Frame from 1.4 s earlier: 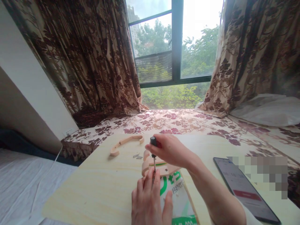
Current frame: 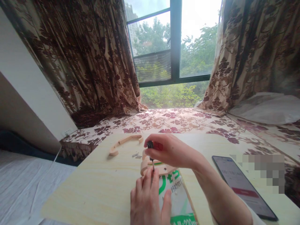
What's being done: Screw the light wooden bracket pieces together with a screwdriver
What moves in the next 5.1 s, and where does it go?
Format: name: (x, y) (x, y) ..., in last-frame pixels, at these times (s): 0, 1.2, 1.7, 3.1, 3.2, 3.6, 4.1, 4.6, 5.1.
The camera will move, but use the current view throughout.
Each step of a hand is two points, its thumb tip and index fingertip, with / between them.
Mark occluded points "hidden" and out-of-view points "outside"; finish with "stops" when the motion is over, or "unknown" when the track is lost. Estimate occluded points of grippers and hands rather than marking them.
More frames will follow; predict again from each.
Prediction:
left hand: (160, 190)/(157, 170) (159, 189)/(156, 170) (160, 190)/(157, 169) (159, 191)/(157, 169) (159, 194)/(156, 171) (151, 192)/(151, 176) (149, 173)/(143, 161) stops

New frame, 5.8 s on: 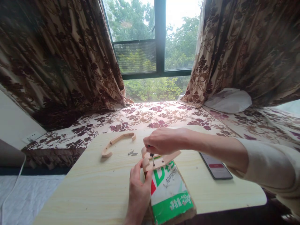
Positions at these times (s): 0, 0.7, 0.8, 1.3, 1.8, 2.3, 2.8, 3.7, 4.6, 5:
left hand: (149, 168)/(144, 160) (149, 169)/(144, 160) (149, 169)/(144, 160) (149, 169)/(143, 161) (148, 168)/(144, 160) (160, 188)/(157, 171) (158, 180)/(156, 165) stops

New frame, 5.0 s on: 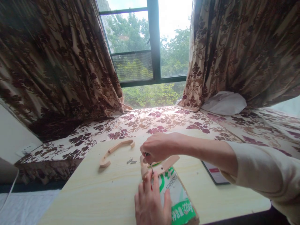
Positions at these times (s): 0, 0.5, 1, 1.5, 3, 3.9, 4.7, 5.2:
right hand: (146, 159)/(148, 157) (147, 159)/(147, 159) (148, 159)/(148, 159) (150, 158)/(148, 159) (148, 158)/(148, 160) (147, 157)/(149, 157) (147, 157)/(147, 160) (149, 161)/(149, 164)

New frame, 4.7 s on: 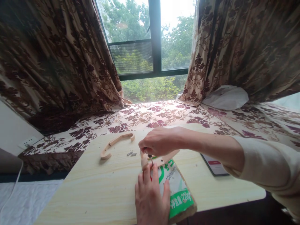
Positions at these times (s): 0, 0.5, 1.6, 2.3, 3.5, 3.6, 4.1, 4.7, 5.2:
right hand: (147, 150)/(146, 152) (149, 153)/(148, 157) (149, 151)/(150, 153) (148, 150)/(151, 150) (148, 152)/(152, 152) (148, 153)/(152, 153) (148, 152)/(153, 153) (146, 154)/(148, 156) (146, 151)/(150, 152)

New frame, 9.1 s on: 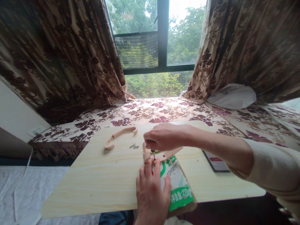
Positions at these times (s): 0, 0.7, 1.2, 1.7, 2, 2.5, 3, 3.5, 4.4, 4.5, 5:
small screwdriver with black and red handle: (152, 149) (152, 150) (153, 149) (152, 150) (152, 152) (156, 144) stops
right hand: (149, 144)/(152, 145) (149, 143)/(151, 146) (149, 143)/(151, 146) (150, 144)/(152, 145) (146, 146)/(149, 147) (154, 137)/(158, 140) (149, 138)/(157, 141) stops

